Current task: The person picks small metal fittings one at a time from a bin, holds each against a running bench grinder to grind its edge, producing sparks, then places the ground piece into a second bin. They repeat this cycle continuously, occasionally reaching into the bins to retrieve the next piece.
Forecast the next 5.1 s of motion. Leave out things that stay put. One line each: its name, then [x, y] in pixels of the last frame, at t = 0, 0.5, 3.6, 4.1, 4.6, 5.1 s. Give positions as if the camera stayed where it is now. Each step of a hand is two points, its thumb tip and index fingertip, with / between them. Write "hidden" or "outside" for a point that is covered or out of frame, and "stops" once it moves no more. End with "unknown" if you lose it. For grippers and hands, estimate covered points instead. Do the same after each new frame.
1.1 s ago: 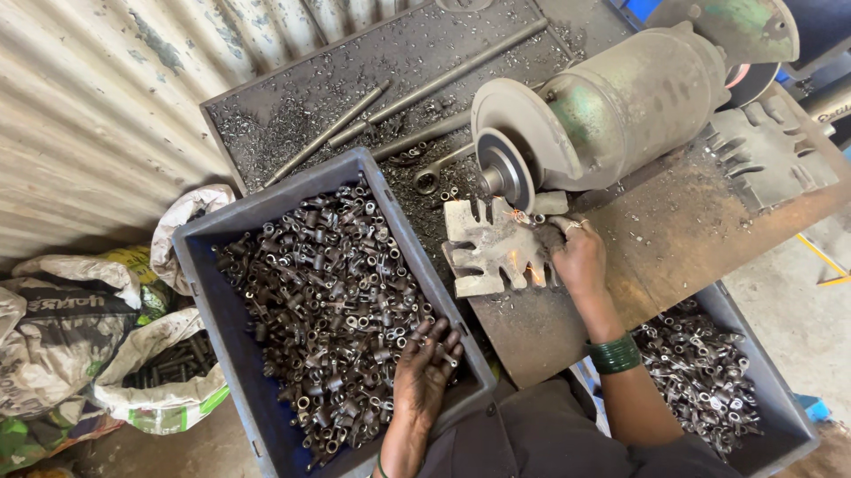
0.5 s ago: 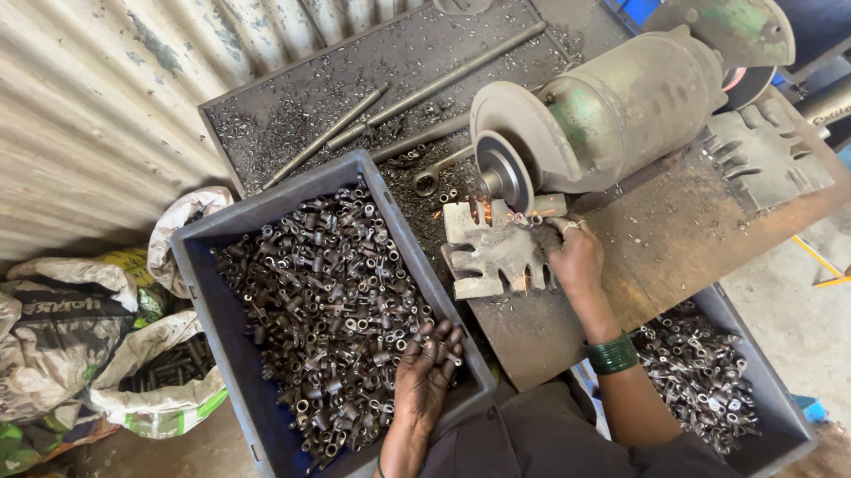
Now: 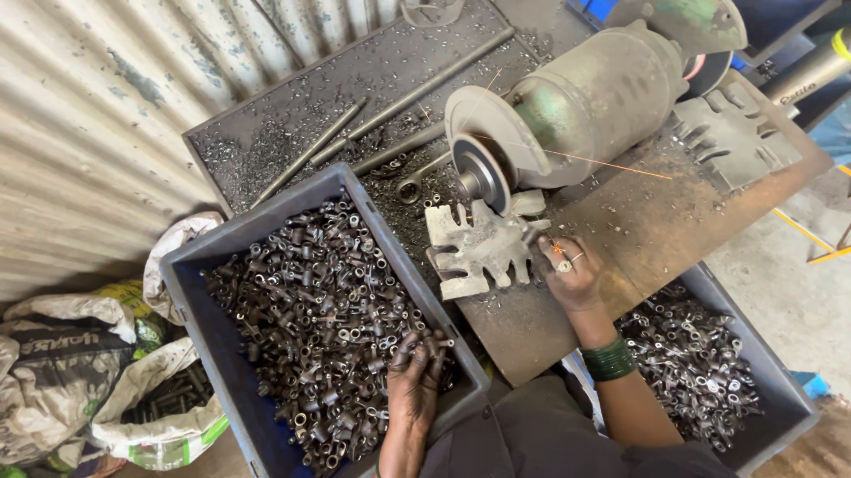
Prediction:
small metal fitting: [444, 343] [453, 349] hidden hidden hidden [543, 238]
left hand: [421, 349]/[418, 333] [435, 344]/[434, 339] [568, 253]/[537, 211] [537, 264]/[526, 229] [362, 271]/[310, 251] [472, 297]/[463, 270]
right hand: [538, 246]/[540, 238] [682, 262]/[681, 260] unknown

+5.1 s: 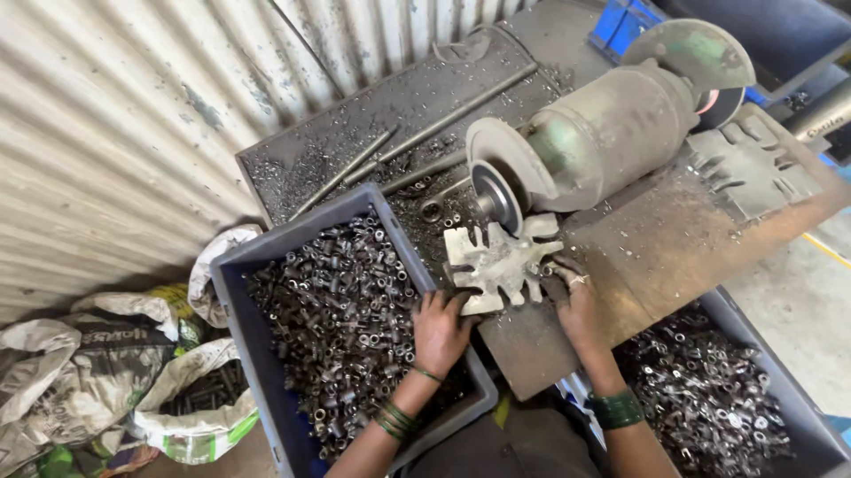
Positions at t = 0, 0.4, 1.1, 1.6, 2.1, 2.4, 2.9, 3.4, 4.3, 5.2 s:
small metal fitting: [547, 268] [560, 264] [550, 255] [544, 237] [540, 231] [537, 227] [536, 236] [539, 245] hidden hidden
handful of metal fittings: hidden hidden hidden hidden hidden hidden [355, 239] [346, 282] [439, 315] [457, 285]
left hand: [477, 320]/[470, 294] [490, 316]/[481, 293] [406, 220]/[373, 203] [398, 225]/[369, 222] [399, 232]/[371, 229] [394, 226]/[368, 225] [395, 228]/[369, 224] [296, 256]/[326, 255] [394, 282]/[425, 290] [430, 259]/[445, 262]
right hand: [545, 279]/[551, 264] [560, 272]/[564, 260] [556, 271]/[564, 254] [549, 251]/[558, 238] [545, 237]/[554, 224] [540, 235]/[551, 225] [540, 245]/[551, 236] [546, 254]/[555, 243] [699, 294]/[695, 285] [480, 269]/[476, 260]

